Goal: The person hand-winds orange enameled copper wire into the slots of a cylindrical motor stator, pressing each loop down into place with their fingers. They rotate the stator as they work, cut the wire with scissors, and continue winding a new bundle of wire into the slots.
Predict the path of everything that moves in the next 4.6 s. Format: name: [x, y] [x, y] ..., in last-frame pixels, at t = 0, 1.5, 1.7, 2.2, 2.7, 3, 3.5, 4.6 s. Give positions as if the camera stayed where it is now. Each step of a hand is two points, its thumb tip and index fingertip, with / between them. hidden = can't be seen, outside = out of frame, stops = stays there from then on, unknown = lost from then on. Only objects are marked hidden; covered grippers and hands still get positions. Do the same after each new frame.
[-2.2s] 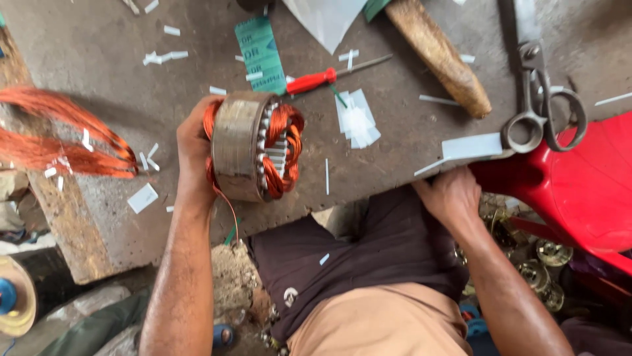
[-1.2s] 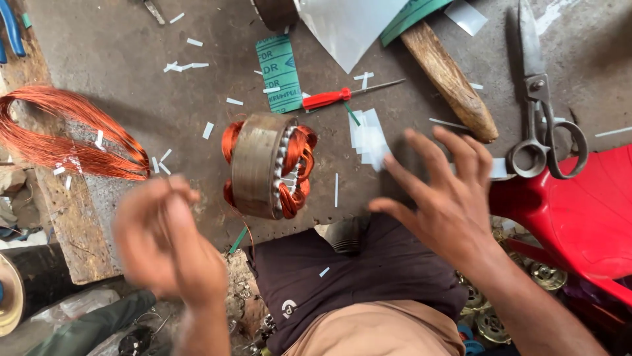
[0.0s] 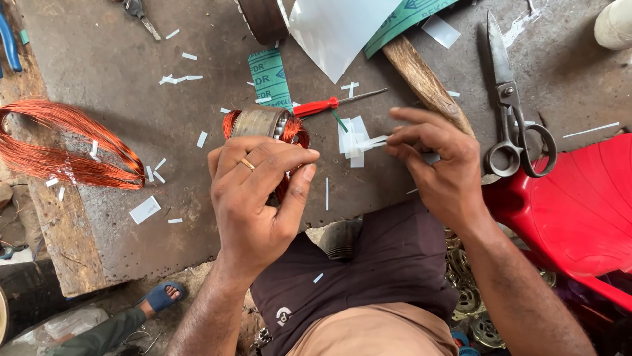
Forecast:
motor stator with copper windings: [265, 148] [267, 153] [270, 149] [269, 143] [274, 144] [277, 144] [264, 147] [253, 154]
small white insulation paper strip: [373, 143] [334, 156] [308, 150] [301, 144] [299, 143] [299, 144] [288, 144] hidden
left hand: [308, 166]/[311, 160] [290, 154]/[292, 149] [290, 133]/[292, 129] [293, 134]/[290, 133] [294, 130]/[291, 132] [294, 132]/[293, 129] [275, 130]/[280, 127] [241, 147]/[243, 149]
right hand: [394, 146]/[392, 135] [351, 163]/[351, 153] [319, 160]/[321, 150] [307, 157]/[313, 150] [306, 157]/[314, 151] [304, 157]/[309, 145] [301, 152]/[309, 147] [299, 153]/[306, 149]

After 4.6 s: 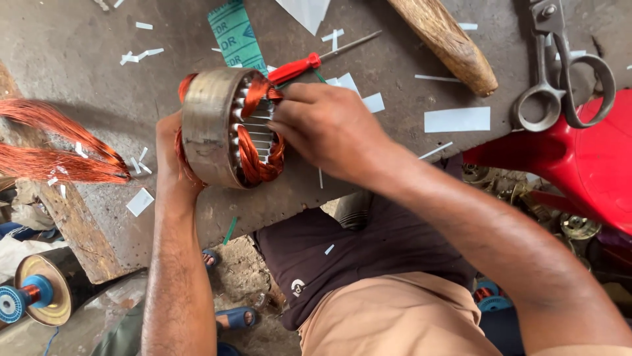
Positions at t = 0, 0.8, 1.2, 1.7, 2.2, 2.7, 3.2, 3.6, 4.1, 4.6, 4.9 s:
motor stator with copper windings: [229, 128] [235, 106] [241, 104] [241, 103] [241, 107] [239, 105] [239, 108] [242, 110] [236, 113] [244, 123] [250, 109]
left hand: [216, 121]/[221, 122] [229, 114]/[229, 106] [230, 110]/[232, 106] [229, 108]/[232, 106] [200, 78]/[224, 72] [231, 113]/[231, 105] [229, 111]/[232, 106] [231, 112]/[235, 104] [123, 87]/[157, 72] [240, 149]/[215, 99] [250, 114]/[227, 71]
right hand: [275, 122]/[283, 116] [300, 110]/[273, 107] [298, 108]/[273, 105] [295, 105]/[273, 102] [308, 134]/[285, 108] [326, 136]/[283, 106] [320, 134]/[281, 108] [318, 137]/[283, 112] [328, 134]/[303, 118] [302, 157]/[264, 150] [300, 160]/[261, 155]

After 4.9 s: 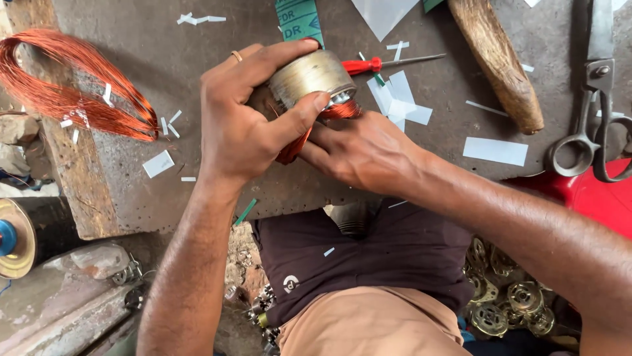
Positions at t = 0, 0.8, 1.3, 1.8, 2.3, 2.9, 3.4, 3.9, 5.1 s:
motor stator with copper windings: [306, 96] [311, 101] [299, 110] [268, 115] [276, 110] [300, 113] [307, 115] [303, 113] [295, 122]
left hand: [317, 100]/[307, 53] [326, 109]/[315, 63] [316, 148]/[308, 71] [247, 142]/[199, 39] [284, 118]/[264, 76] [326, 122]/[290, 86] [332, 116]/[295, 86] [326, 102]/[293, 86] [254, 98]/[254, 58]
right hand: [331, 158]/[296, 143] [347, 161]/[322, 144] [342, 172]/[319, 158] [319, 158]/[331, 116] [316, 187]/[308, 172] [292, 179]/[297, 161] [318, 175]/[305, 168] [311, 178]/[303, 166] [313, 191]/[326, 143]

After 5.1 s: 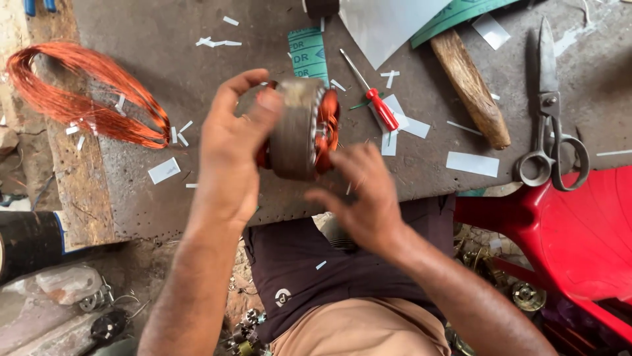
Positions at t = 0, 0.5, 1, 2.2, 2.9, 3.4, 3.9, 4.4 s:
motor stator with copper windings: [298, 129] [298, 116] [294, 126] [282, 122] [282, 118] [290, 120] [298, 102] [306, 128]
red-handled screwdriver: [370, 92] [370, 92] [370, 92] [370, 92] [370, 92] [370, 92] [371, 83] [427, 170]
left hand: [270, 102]/[262, 75] [303, 169]/[284, 135] [303, 174]/[281, 153] [285, 116]/[262, 56] [285, 104]/[283, 75] [276, 77]/[275, 38] [244, 96]/[261, 49] [323, 96]/[296, 41]
right hand: [308, 196]/[323, 151] [316, 178]/[336, 133] [315, 183]/[333, 142] [386, 112]/[358, 53] [334, 74]/[289, 19] [395, 119]/[400, 101] [379, 106]/[389, 87] [423, 196]/[420, 168]

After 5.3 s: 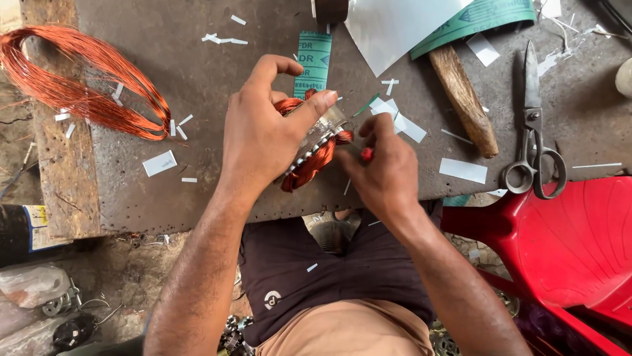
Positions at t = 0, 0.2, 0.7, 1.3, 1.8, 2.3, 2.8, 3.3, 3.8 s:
motor stator with copper windings: [311, 138] [311, 138] [314, 145] [311, 142] [315, 140] [315, 139] [309, 136] [301, 129] [297, 126]
red-handled screwdriver: [367, 150] [386, 149] [375, 211] [340, 196] [341, 194] [336, 180] [321, 166] [311, 169] [302, 156]
left hand: [330, 96]/[301, 76] [326, 109]/[299, 69] [340, 114]/[305, 86] [348, 150]/[315, 98] [348, 141]/[326, 101] [347, 146]/[330, 102] [335, 126]/[325, 94] [328, 117]/[302, 69] [327, 109]/[317, 90]
right hand: [337, 152]/[366, 132] [374, 159]/[396, 141] [382, 229]/[380, 207] [344, 214]/[337, 193] [343, 212]/[337, 193] [338, 208]/[329, 182] [326, 198]/[313, 167] [304, 190]/[316, 163] [271, 253]/[313, 228]

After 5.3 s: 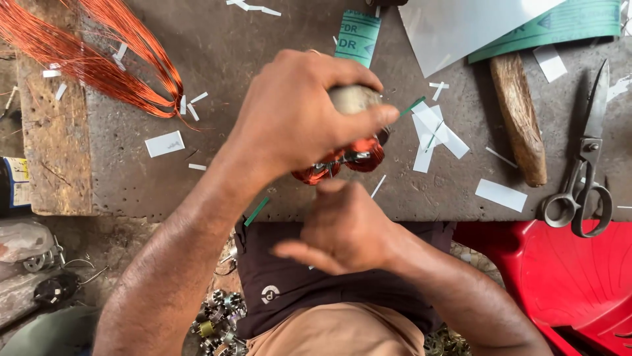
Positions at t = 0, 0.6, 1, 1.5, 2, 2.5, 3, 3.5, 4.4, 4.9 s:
motor stator with copper windings: [342, 129] [337, 123] [343, 124] [355, 132] [357, 133] stops
red-handled screwdriver: [331, 176] [332, 173] [349, 228] [366, 215] [369, 218] [368, 218] [368, 220] [369, 219] [350, 195] [351, 191]
left hand: [392, 117]/[373, 88] [388, 95]/[368, 79] [403, 106]/[379, 85] [424, 128]/[390, 103] [423, 130]/[384, 113] [418, 132]/[385, 110] [413, 130]/[386, 108] [409, 134]/[388, 107] [409, 141]/[384, 116] [409, 138]/[385, 114]
right hand: [279, 247]/[330, 249] [274, 244]/[325, 252] [304, 305]/[360, 305] [321, 286]/[372, 286] [324, 295]/[378, 290] [326, 293]/[375, 285] [325, 293]/[372, 286] [331, 293]/[378, 287] [301, 256]/[353, 276] [300, 251]/[346, 269]

